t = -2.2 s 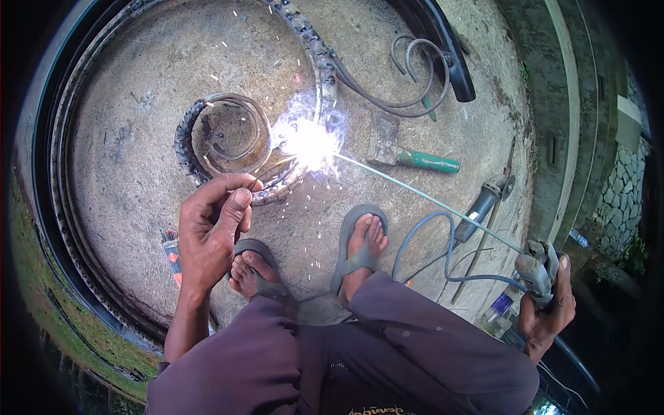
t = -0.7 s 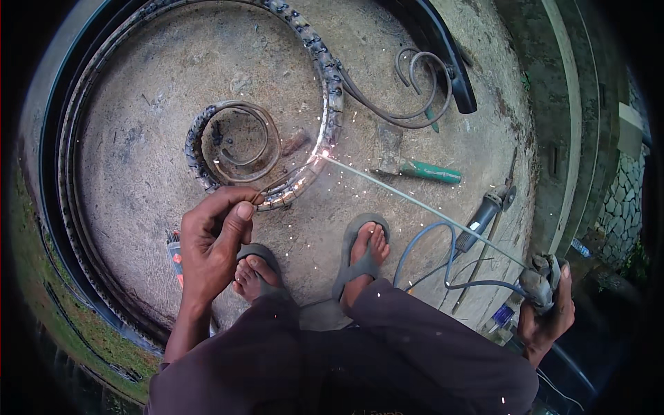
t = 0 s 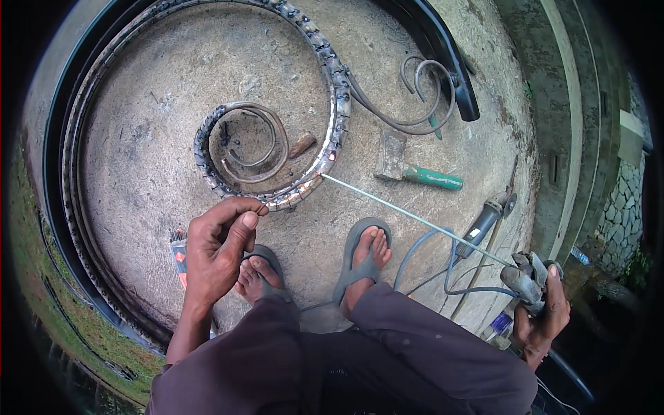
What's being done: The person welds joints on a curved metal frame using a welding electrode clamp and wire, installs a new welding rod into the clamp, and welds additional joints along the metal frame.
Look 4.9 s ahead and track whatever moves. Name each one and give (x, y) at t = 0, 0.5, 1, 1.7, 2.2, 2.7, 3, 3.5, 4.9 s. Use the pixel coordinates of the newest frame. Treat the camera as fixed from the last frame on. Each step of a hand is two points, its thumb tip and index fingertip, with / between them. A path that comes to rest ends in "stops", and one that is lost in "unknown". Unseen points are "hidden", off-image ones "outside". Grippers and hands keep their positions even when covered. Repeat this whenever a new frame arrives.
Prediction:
welding electrode clamp with rod: (526, 281) (525, 281) (532, 282) (523, 279) (536, 279) (531, 230) (518, 223) (476, 229) (442, 233)
thin bent filler wire: (284, 192) (280, 194) (281, 193) (287, 193) (273, 190) (204, 220) (197, 225) (185, 208) (196, 212)
left hand: (254, 215)/(263, 211) (252, 216)/(262, 213) (249, 218)/(257, 212) (260, 213)/(266, 210) (241, 219)/(250, 216) (185, 256)/(192, 247) (181, 261)/(188, 250) (176, 249)/(183, 237) (186, 251)/(193, 242)
right hand: (527, 294)/(554, 264) (527, 295)/(554, 263) (528, 294)/(557, 264) (525, 294)/(554, 261) (532, 295)/(556, 261) (513, 258)/(537, 221) (495, 249)/(521, 215) (459, 253)/(481, 217) (444, 255)/(455, 220)

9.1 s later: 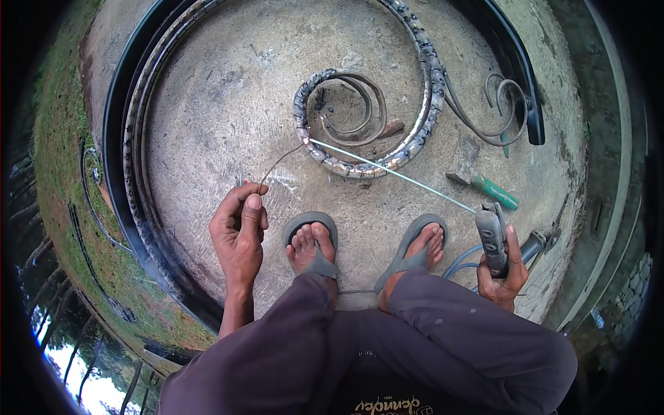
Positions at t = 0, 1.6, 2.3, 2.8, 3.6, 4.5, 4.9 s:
welding electrode clamp with rod: (493, 239) (489, 228) (498, 231) (499, 220) (490, 218) (498, 213) (492, 211)
thin bent filler wire: (278, 161) (276, 148) (271, 142) (271, 132) (269, 137) (271, 117) (271, 122)
left hand: (256, 194)/(264, 188) (255, 182)/(263, 175) (249, 178)/(258, 173) (253, 164)/(260, 159) (253, 165)/(262, 160) (254, 146)/(262, 143) (256, 149)/(264, 146)
right hand: (491, 263)/(509, 228) (489, 252)/(508, 215) (491, 252)/(512, 216) (491, 244)/(514, 206) (489, 244)/(508, 204) (490, 238)/(514, 201) (488, 236)/(511, 199)

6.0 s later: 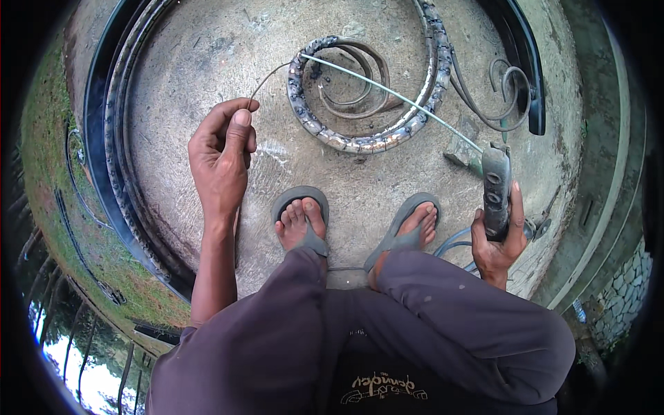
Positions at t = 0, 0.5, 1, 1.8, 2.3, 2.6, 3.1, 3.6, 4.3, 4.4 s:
welding electrode clamp with rod: (496, 191) (487, 188) (499, 207) (490, 241) (489, 240) (488, 240) (490, 241) (487, 240) (486, 234) (486, 233)
thin bent filler wire: (267, 77) (267, 81) (258, 81) (296, 155) (296, 156) (298, 155) (297, 155) (299, 154) (281, 143) (281, 144)
left hand: (247, 111)/(255, 106) (249, 110)/(257, 107) (241, 122)/(251, 116) (272, 184)/(279, 180) (273, 185)/(279, 181) (275, 186)/(281, 182) (273, 186)/(281, 182) (275, 187)/(282, 183) (261, 175)/(268, 171) (262, 174)/(269, 170)
right hand: (483, 216)/(513, 183) (482, 217)/(509, 181) (483, 226)/(514, 194) (485, 250)/(510, 227) (485, 254)/(508, 227) (484, 253)/(508, 227) (482, 255)/(505, 227) (483, 252)/(509, 224) (483, 248)/(506, 219) (482, 247)/(506, 218)

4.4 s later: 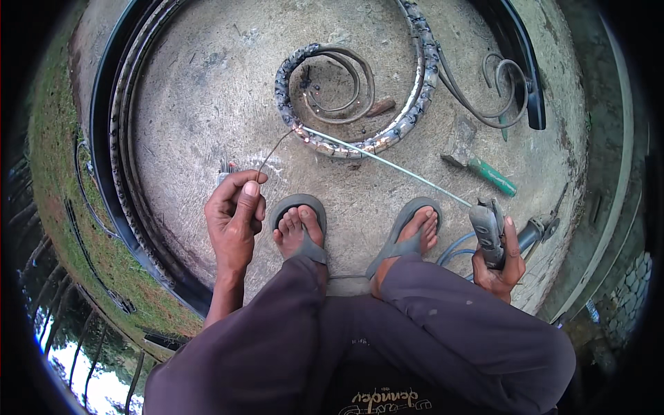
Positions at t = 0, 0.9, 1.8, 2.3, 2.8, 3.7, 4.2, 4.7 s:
welding electrode clamp with rod: (488, 234) (481, 226) (510, 251) (502, 242) (506, 250) (496, 252) (502, 260) (498, 257)
thin bent filler wire: (272, 151) (273, 153) (302, 172) (297, 167) (311, 169) (308, 174) (330, 175) (323, 176)
left hand: (254, 181)/(262, 177) (256, 178)/(265, 174) (282, 199)/(288, 194) (277, 196)/(283, 191) (289, 197)/(294, 192) (288, 199)/(294, 193) (304, 198)/(309, 194) (303, 195)/(308, 192)
right hand: (485, 250)/(508, 217) (483, 243)/(504, 210) (494, 265)/(524, 237) (494, 258)/(518, 228) (494, 264)/(519, 235) (492, 269)/(513, 236) (494, 274)/(517, 245) (493, 272)/(514, 242)

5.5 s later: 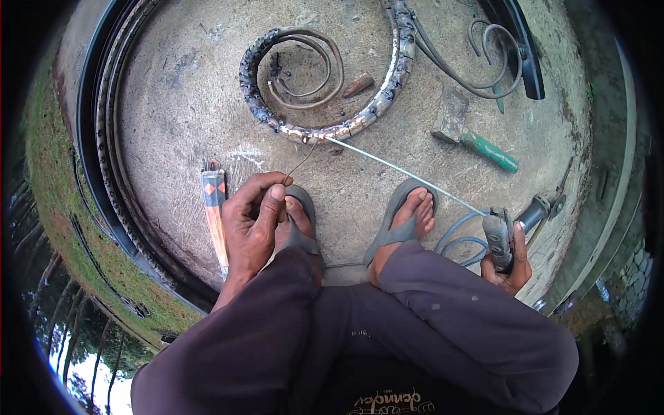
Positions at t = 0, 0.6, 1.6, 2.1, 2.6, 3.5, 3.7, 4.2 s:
thin bent filler wire: (303, 161) (311, 162) (313, 161) (324, 155) (325, 156) (328, 149) (335, 147) (336, 149)
left hand: (279, 186)/(285, 182) (286, 187)/(292, 182) (290, 185)/(295, 180) (300, 180)/(305, 175) (302, 177)/(310, 171) (303, 174)/(309, 168) (310, 172)/(317, 165) (310, 169)/(318, 163)

